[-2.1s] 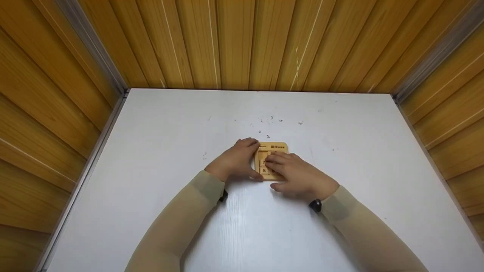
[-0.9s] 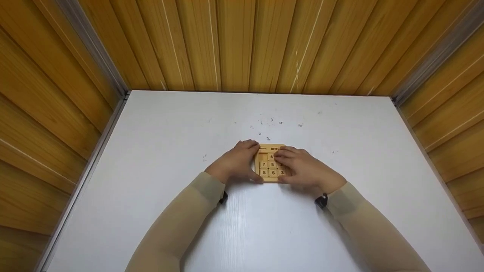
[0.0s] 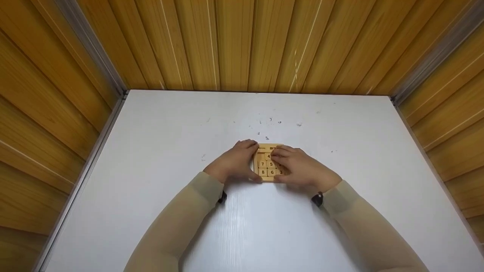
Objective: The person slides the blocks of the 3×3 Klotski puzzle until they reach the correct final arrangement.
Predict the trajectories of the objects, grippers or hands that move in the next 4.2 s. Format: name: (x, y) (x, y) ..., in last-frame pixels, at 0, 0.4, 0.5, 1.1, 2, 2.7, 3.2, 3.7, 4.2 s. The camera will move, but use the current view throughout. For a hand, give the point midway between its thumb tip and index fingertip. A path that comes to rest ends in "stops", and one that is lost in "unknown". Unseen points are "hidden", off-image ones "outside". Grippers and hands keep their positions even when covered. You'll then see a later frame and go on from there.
right hand: (277, 170) (274, 170) (274, 170) (270, 170) (275, 168) (286, 168) stops

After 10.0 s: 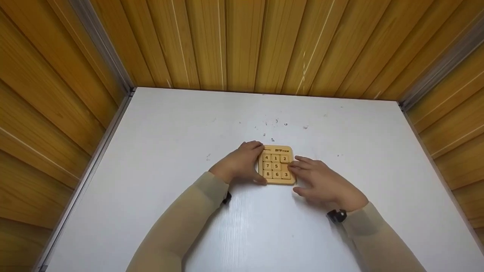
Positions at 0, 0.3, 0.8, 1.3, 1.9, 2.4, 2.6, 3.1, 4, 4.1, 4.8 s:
right hand: (295, 180) (295, 184) (295, 189) (294, 187) (294, 183) (294, 180) (294, 180) (291, 183) (288, 189) (288, 188) (293, 188)

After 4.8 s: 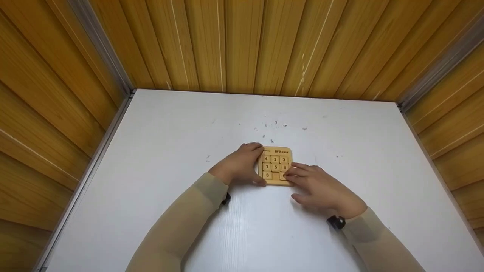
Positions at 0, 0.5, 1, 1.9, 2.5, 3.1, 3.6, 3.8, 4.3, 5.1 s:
right hand: (293, 189) (294, 188) (282, 190) (278, 190) (283, 190) (286, 190) (284, 186) (281, 183) (277, 180) (277, 183)

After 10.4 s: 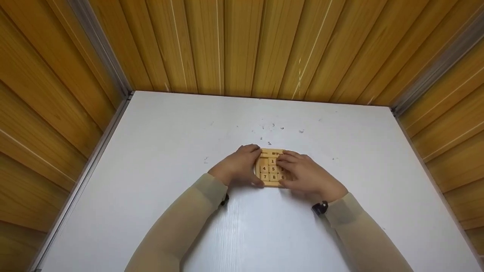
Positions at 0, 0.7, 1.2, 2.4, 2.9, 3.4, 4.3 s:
right hand: (282, 174) (280, 175) (279, 174) (273, 175) (271, 175) (285, 171) (287, 175)

